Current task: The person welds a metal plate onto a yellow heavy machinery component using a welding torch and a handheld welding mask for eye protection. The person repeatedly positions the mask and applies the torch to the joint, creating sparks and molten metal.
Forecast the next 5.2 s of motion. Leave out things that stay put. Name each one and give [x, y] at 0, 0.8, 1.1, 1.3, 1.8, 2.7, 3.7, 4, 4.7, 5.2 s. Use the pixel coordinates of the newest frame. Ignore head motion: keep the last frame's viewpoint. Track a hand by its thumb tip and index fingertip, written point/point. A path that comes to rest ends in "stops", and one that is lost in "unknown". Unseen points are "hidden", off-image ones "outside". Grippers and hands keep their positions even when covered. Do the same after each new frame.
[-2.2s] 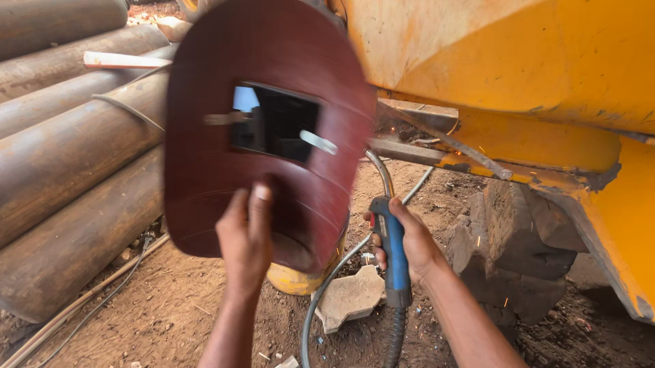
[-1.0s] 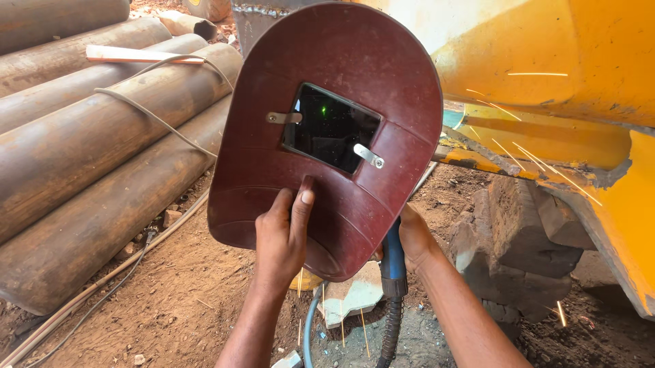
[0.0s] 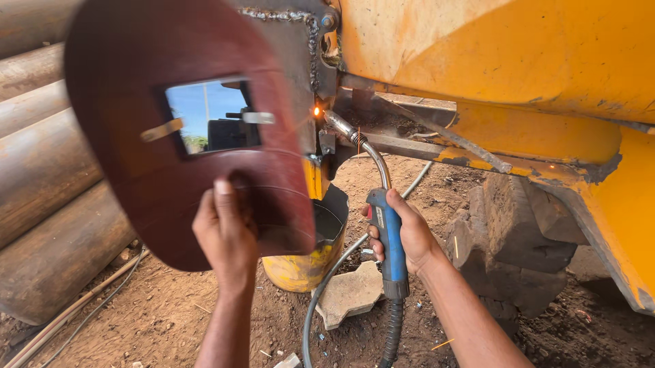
maroon handheld welding mask: [194, 128] [204, 129] [298, 132] [332, 141] [326, 141] [191, 132] [316, 141] [313, 138] [195, 130] [290, 132]
blue-handled welding torch: [388, 225] [385, 224] [387, 228] [390, 256] [390, 253] [385, 224] [388, 249] [388, 247] [386, 224] [386, 225]
left hand: [222, 183]/[243, 201] [230, 188]/[249, 204] [285, 193]/[287, 212] [310, 199]/[305, 218] [307, 198]/[304, 217] [221, 188]/[244, 205] [301, 198]/[298, 224] [298, 197]/[298, 220] [222, 186]/[244, 210] [281, 193]/[289, 213]
right hand: [394, 189]/[367, 214] [391, 188]/[368, 214] [390, 190]/[370, 215] [386, 199]/[371, 203] [385, 205]/[369, 215] [391, 188]/[367, 215] [385, 195]/[363, 210] [385, 193]/[363, 216] [395, 189]/[366, 215] [390, 188]/[366, 216]

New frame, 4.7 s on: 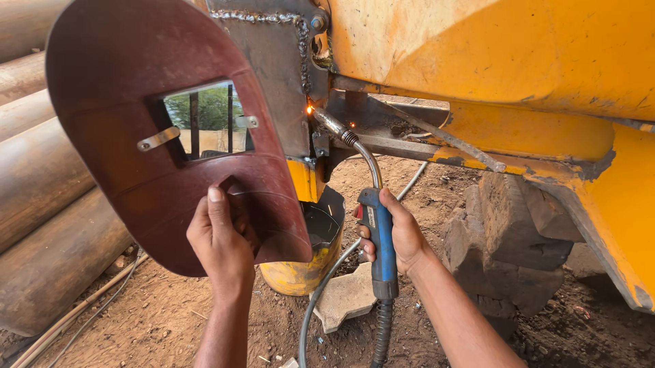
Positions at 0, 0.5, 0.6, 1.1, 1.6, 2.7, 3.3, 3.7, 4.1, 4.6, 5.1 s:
maroon handheld welding mask: [182, 136] [279, 135] [300, 138] [306, 143] [272, 135] [197, 131] [280, 135] [318, 142] [300, 138] [192, 131] [287, 135]
blue-handled welding torch: [379, 224] [379, 225] [380, 241] [381, 248] [380, 225] [363, 227] [371, 232] [371, 273] [374, 255] [370, 228] [374, 236]
left hand: [212, 191]/[235, 214] [272, 196]/[281, 216] [285, 199]/[290, 221] [293, 201]/[293, 225] [269, 195]/[281, 209] [223, 191]/[246, 210] [275, 196]/[284, 214] [302, 201]/[298, 222] [288, 199]/[294, 215] [221, 192]/[245, 211] [280, 198]/[288, 214]
right hand: [386, 189]/[359, 215] [382, 188]/[359, 216] [377, 190]/[353, 214] [377, 194]/[355, 205] [388, 187]/[366, 216] [377, 191]/[344, 218] [378, 191]/[351, 217] [369, 206]/[352, 206] [377, 198]/[351, 208] [383, 190]/[351, 218] [377, 192]/[351, 218]

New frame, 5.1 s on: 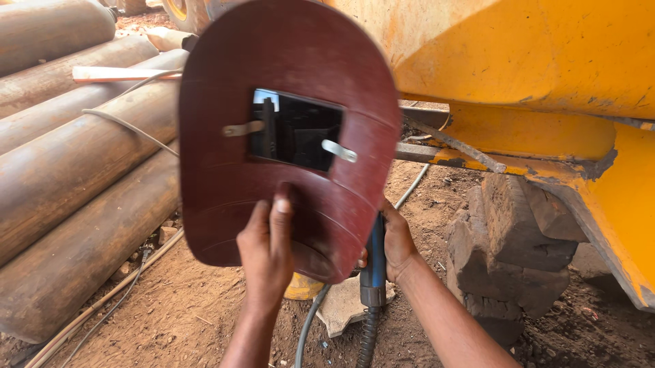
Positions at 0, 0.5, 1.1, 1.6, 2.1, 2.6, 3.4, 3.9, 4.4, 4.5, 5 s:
maroon handheld welding mask: [288, 139] [313, 146] [176, 139] [251, 133] [320, 144] [316, 144] [173, 141] [271, 137] [314, 144] [312, 143] [223, 134]
blue-handled welding torch: [376, 239] [375, 271] [373, 231] [371, 231] [375, 276] [374, 273] [370, 230] [373, 233] [373, 274] [373, 273] [380, 232]
left hand: [282, 202]/[289, 218] [301, 205]/[301, 226] [212, 197]/[239, 216] [259, 199]/[276, 211] [303, 206]/[305, 227] [300, 206]/[303, 223] [209, 196]/[233, 216] [272, 201]/[281, 218] [299, 206]/[298, 229] [298, 207]/[297, 229] [240, 195]/[258, 214]
right hand: [378, 195]/[352, 221] [376, 207]/[353, 209] [386, 193]/[353, 221] [383, 194]/[354, 220] [370, 207]/[351, 209] [376, 205]/[351, 209] [383, 193]/[352, 219] [380, 188]/[364, 219] [366, 209]/[350, 209] [372, 206]/[351, 206] [391, 197]/[358, 218]

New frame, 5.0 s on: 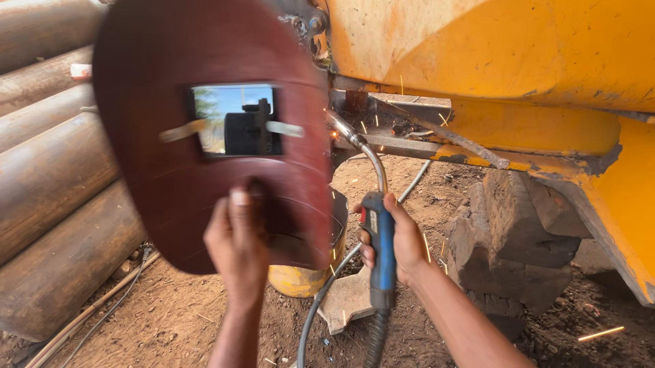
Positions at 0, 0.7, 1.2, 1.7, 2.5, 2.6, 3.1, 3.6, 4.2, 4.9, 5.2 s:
maroon handheld welding mask: [219, 133] [159, 140] [147, 147] [138, 172] [132, 168] [127, 170] [103, 113] [99, 130] [262, 134] [310, 149] [307, 147]
blue-handled welding torch: [380, 229] [388, 241] [388, 236] [387, 237] [379, 229] [379, 228] [383, 224] [381, 222] [382, 224] [388, 249] [387, 247]
left hand: [238, 195]/[257, 213] [197, 194]/[224, 213] [188, 197]/[217, 218] [169, 206]/[206, 215] [178, 206]/[207, 216] [186, 206]/[207, 216] [181, 169]/[204, 183] [176, 193]/[205, 200] [256, 192]/[263, 209] [293, 202]/[288, 215] [291, 200]/[288, 217]
right hand: [391, 194]/[358, 215] [387, 214]/[374, 214] [386, 210]/[375, 213] [387, 214]/[373, 209] [384, 204]/[365, 201] [383, 204]/[364, 199] [391, 194]/[367, 201] [388, 192]/[366, 199] [388, 193]/[369, 205] [393, 195]/[379, 211] [392, 193]/[374, 210]

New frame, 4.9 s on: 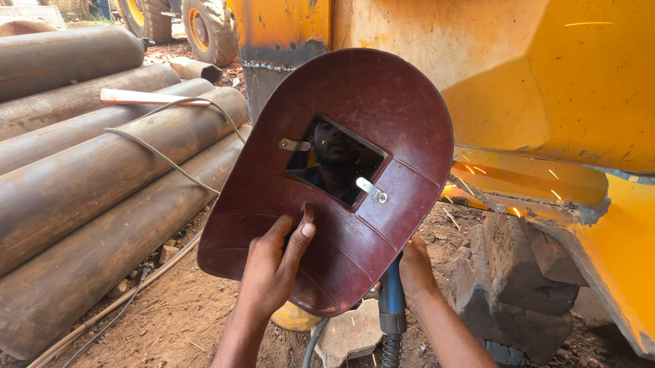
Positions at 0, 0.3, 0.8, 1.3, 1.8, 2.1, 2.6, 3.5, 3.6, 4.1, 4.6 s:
maroon handheld welding mask: [327, 179] [325, 177] [198, 153] [258, 151] [314, 171] [314, 172] [291, 161] [275, 154] [301, 161] [324, 171] [323, 172]
blue-handled welding torch: [391, 278] [391, 275] [390, 254] [389, 252] [391, 260] [391, 262] [387, 256] [366, 258] [368, 267] [365, 302] [365, 302]
left hand: [309, 224]/[302, 237] [308, 222]/[302, 239] [222, 200]/[243, 219] [260, 206]/[271, 223] [301, 219]/[297, 243] [301, 219]/[296, 243] [283, 211]/[287, 229] [273, 207]/[283, 223] [291, 212]/[296, 229] [311, 218]/[307, 243] [311, 220]/[309, 242]
right hand: [399, 226]/[384, 242] [398, 225]/[380, 240] [398, 226]/[377, 229] [395, 225]/[375, 228] [395, 224]/[379, 240] [396, 225]/[378, 241] [394, 226]/[373, 233] [380, 231]/[362, 243] [379, 230]/[368, 246] [378, 235]/[361, 240] [382, 233]/[360, 238]

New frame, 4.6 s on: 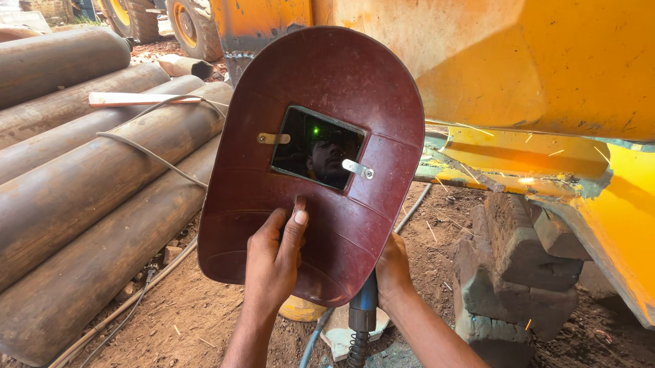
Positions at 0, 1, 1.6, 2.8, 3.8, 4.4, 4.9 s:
maroon handheld welding mask: [312, 164] [195, 149] [180, 153] [234, 144] [312, 157] [307, 157] [182, 148]
blue-handled welding torch: [364, 292] [365, 247] [354, 259] [349, 253] [340, 315] [342, 313] [353, 254]
left hand: [302, 214]/[302, 236] [227, 201]/[247, 218] [212, 202]/[235, 220] [248, 203]/[264, 220] [299, 216]/[297, 242] [295, 215]/[298, 237] [212, 200]/[236, 218]
right hand: [377, 222]/[356, 229] [380, 221]/[358, 225] [374, 236]/[348, 233] [365, 225]/[342, 237] [357, 236]/[342, 234] [361, 233]/[341, 232] [374, 233]/[345, 236]

